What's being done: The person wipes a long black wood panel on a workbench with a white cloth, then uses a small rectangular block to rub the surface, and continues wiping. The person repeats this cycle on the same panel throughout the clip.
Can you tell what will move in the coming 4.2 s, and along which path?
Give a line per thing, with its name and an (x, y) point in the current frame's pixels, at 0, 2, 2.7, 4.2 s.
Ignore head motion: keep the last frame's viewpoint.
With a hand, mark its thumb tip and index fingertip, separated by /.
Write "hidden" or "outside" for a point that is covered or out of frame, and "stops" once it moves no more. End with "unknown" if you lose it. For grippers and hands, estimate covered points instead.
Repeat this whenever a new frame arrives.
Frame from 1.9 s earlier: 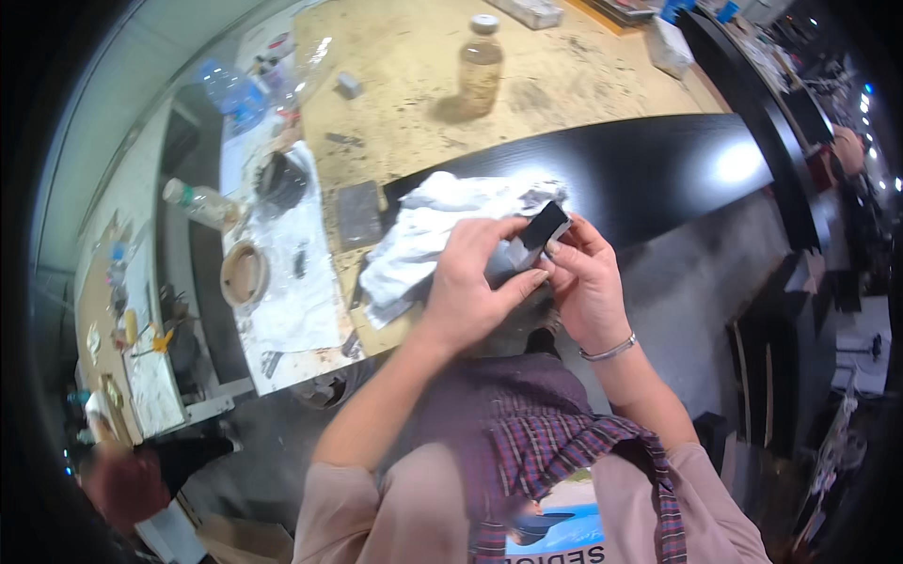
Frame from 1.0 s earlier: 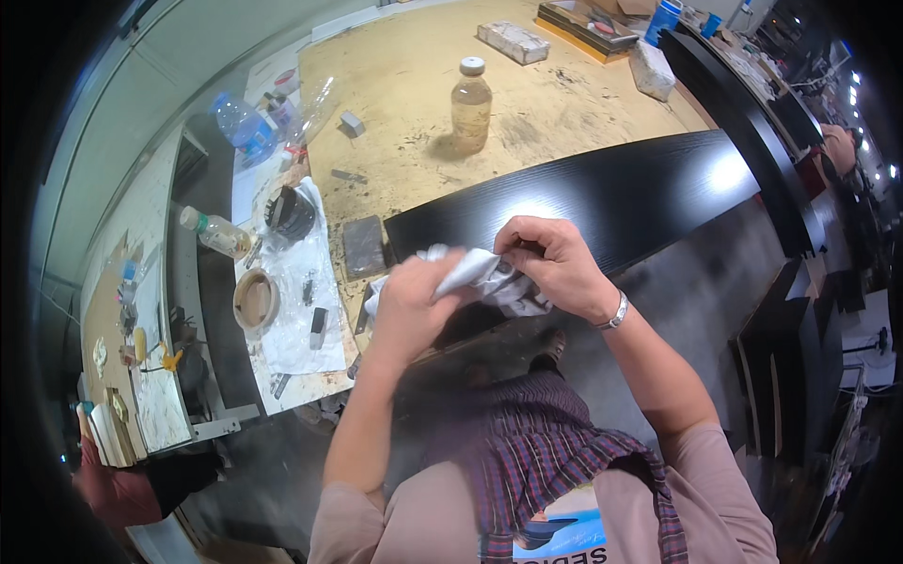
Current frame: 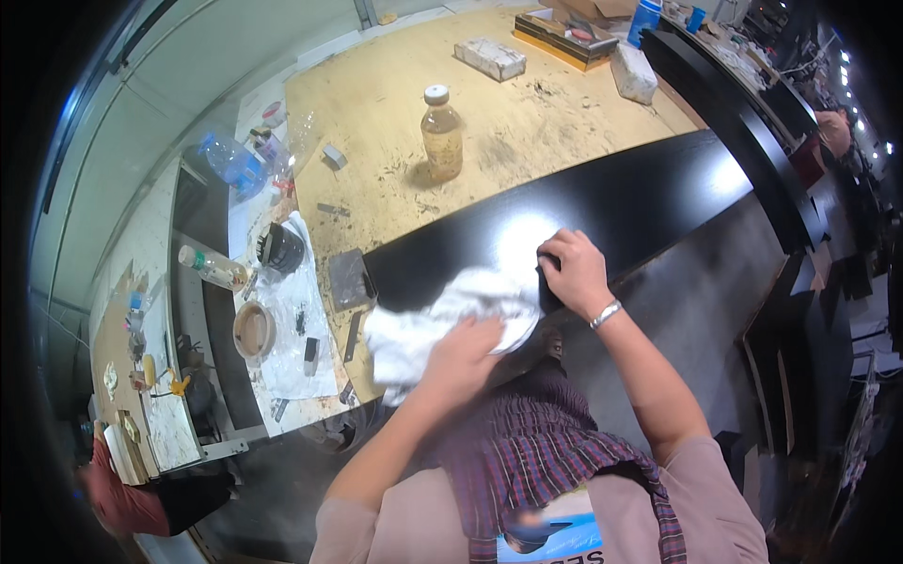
white cloth: (444, 321) (467, 302) (487, 291) (365, 314)
white-capped bottle of amber liquid: (442, 137) (426, 152) (464, 161) (444, 154)
left hand: (486, 352)/(491, 335) (450, 317)/(430, 297) (461, 269)/(436, 242) (412, 277)/(403, 258)
right hand: (541, 260)/(539, 256) (400, 147)/(405, 138) (450, 223)/(450, 213) (516, 188)/(544, 197)

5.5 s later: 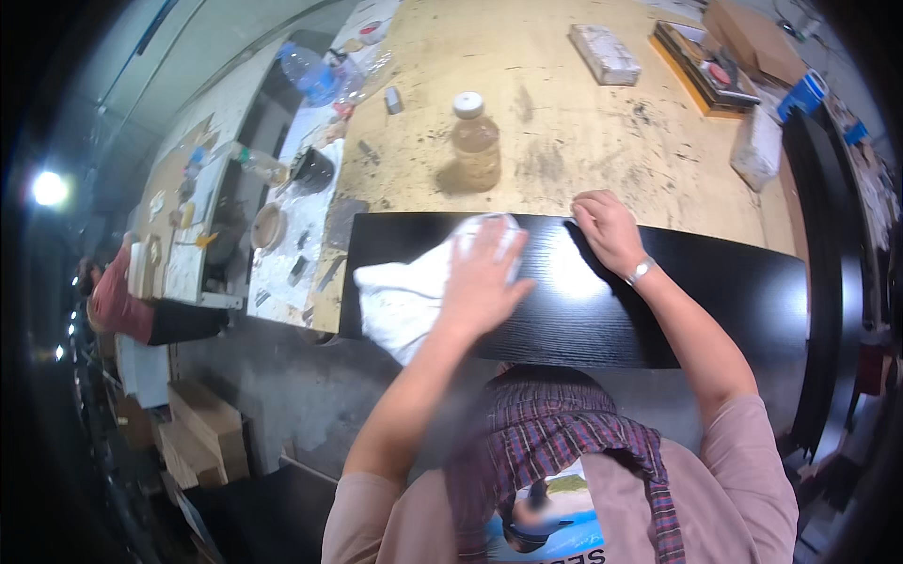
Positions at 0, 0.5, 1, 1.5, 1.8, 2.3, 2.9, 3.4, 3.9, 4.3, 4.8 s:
white cloth: (420, 289) (566, 285) (713, 308) (766, 289) (753, 255) (695, 256) (747, 247) (750, 244) (694, 274) (468, 319) (724, 295)
left hand: (530, 283)/(519, 232) (659, 334)/(678, 289) (759, 364)/(778, 342) (784, 329)/(798, 307) (777, 286)/(791, 258) (729, 282)/(740, 250) (782, 286)/(794, 266) (775, 276)/(789, 256) (735, 303)/(746, 268) (461, 268)/(453, 250) (742, 366)/(771, 338)
right hand: (576, 209)/(577, 209) (756, 362)/(761, 352) (798, 324)/(787, 338) (793, 323)/(783, 316) stops

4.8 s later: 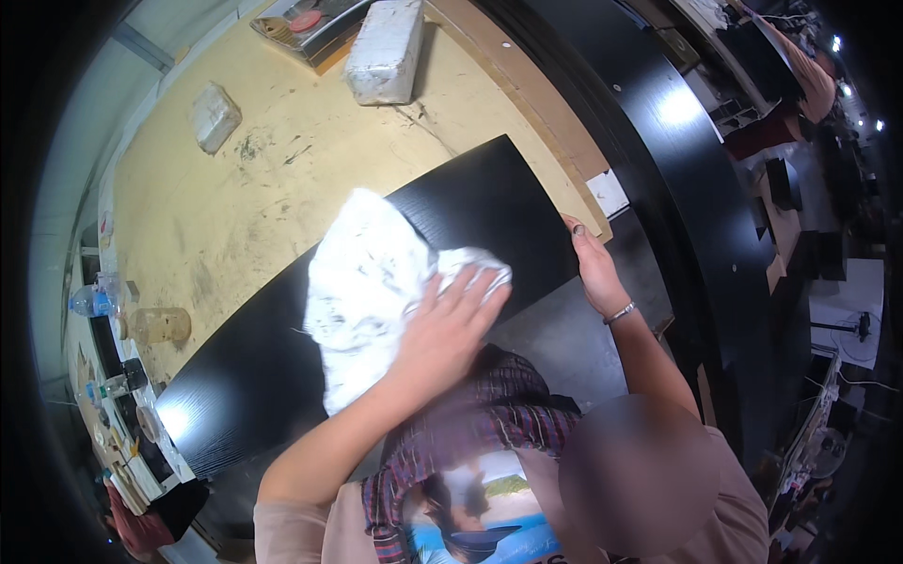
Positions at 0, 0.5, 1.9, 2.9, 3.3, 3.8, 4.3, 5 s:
white cloth: (378, 293) (353, 326) (285, 484) (358, 454) (431, 363) (549, 188) (542, 168) outside
long black wood panel: (360, 310) (360, 310) (295, 377) (300, 412) (500, 228) (650, 136) (642, 119) (628, 113)
left hand: (482, 340)/(504, 285) (434, 372)/(459, 335) (327, 484)/(334, 459) (354, 452)/(360, 445) (431, 332)/(444, 324) (556, 112)/(566, 121) (560, 110)/(559, 122) outside
right hand: (574, 226)/(558, 218) (509, 268)/(522, 213) (473, 384)/(424, 373) (493, 440)/(529, 424) (712, 283)/(710, 302) (715, 176)/(719, 206) (712, 173)/(717, 179) (716, 183)/(719, 185)

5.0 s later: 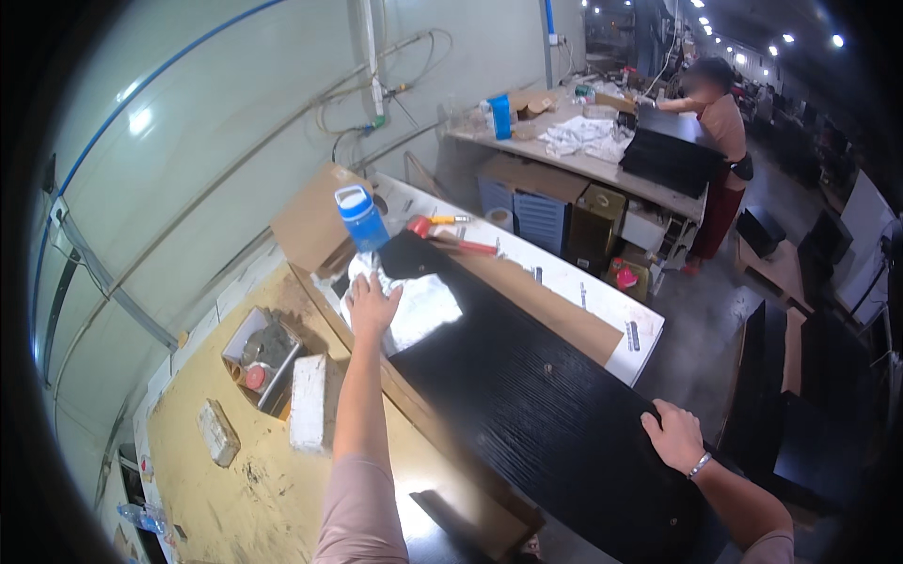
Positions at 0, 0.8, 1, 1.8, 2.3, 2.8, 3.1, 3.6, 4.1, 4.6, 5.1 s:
white cloth: (406, 303) outside (558, 562) outside (576, 562) (558, 526) (538, 542) outside outside outside outside
long black wood panel: (529, 402) (558, 431) (575, 437) (589, 442) (577, 436) (562, 416) (536, 405) (387, 529) stops
left hand: (400, 289)/(371, 271) (554, 537)/(546, 528) (585, 506)/(553, 519) outside (599, 526)/(578, 519) (573, 465)/(548, 477) (540, 506)/(540, 502) outside/(410, 549) outside outside outside/(368, 555)
right hand: (645, 415)/(656, 404) (638, 397)/(633, 400) (641, 400)/(647, 409) (804, 378)/(778, 388) (661, 415)/(659, 415) (635, 381)/(645, 390) (638, 370)/(644, 387) (428, 513)/(417, 486) (431, 507)/(445, 473) (435, 499)/(450, 477) (450, 487)/(451, 479)

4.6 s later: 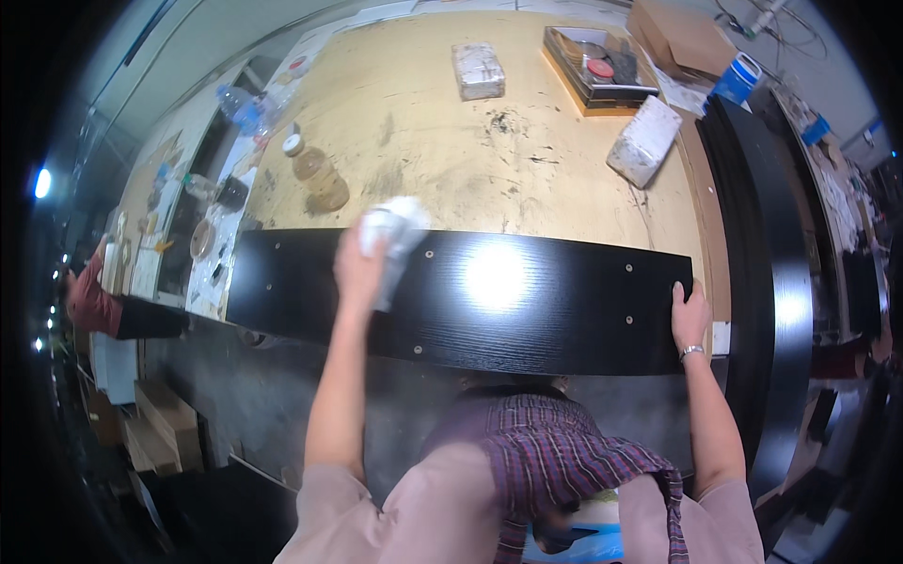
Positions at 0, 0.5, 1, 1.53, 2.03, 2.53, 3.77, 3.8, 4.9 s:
white cloth: (394, 240) (627, 320) (680, 357) (260, 330) (314, 277) (303, 262) (287, 257) (276, 260) (265, 263)
left hand: (379, 232)/(372, 219) (628, 313)/(644, 273) (671, 370)/(698, 350) (284, 329)/(268, 311) (352, 272)/(333, 246) (333, 268)/(319, 240) (311, 244)/(302, 223) (293, 244)/(286, 225) (280, 270)/(276, 245)
right hand: (677, 283)/(692, 280) (690, 286)/(683, 282) (696, 284)/(682, 283) (685, 284)/(687, 280) (697, 283)/(701, 285) (702, 284)/(707, 287) (696, 286)/(706, 281) (695, 286)/(706, 278) (399, 233)/(406, 232)

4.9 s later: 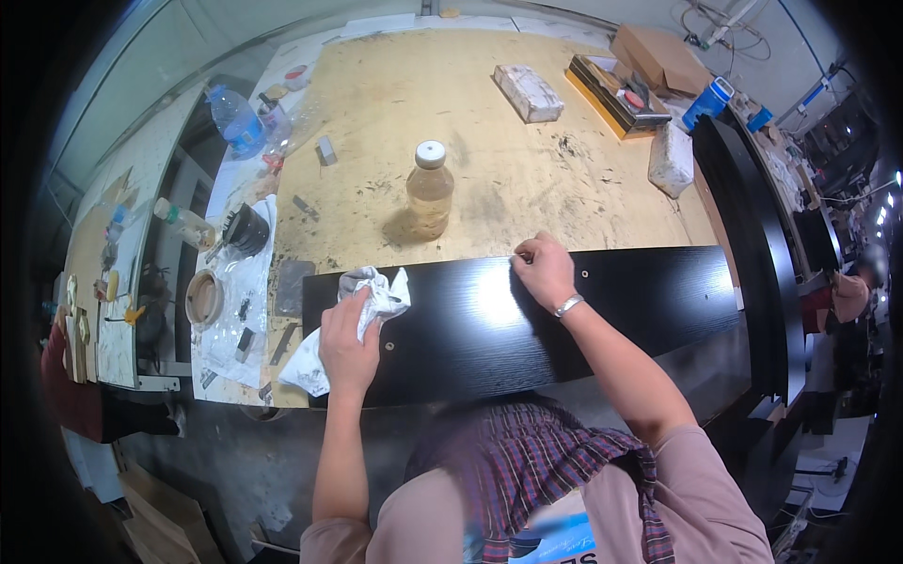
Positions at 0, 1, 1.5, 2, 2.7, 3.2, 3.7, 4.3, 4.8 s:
white cloth: (350, 317) (431, 288) (357, 302) (358, 303) (273, 314) (292, 384) (340, 354) stops
left hand: (373, 323)/(367, 291) (474, 300)/(490, 269) (391, 296)/(391, 265) (393, 296)/(393, 266) (280, 322)/(269, 302) (298, 406)/(287, 386) (355, 374)/(343, 343) (352, 372)/(338, 343) (375, 363)/(361, 338)
right hand: (515, 258)/(518, 256) (549, 256)/(548, 268) (485, 272)/(494, 271) (497, 271)/(493, 268) (506, 260)/(501, 261) (508, 259)/(507, 259) (480, 291)/(486, 249) (497, 304)/(503, 258) (425, 211)/(435, 167)

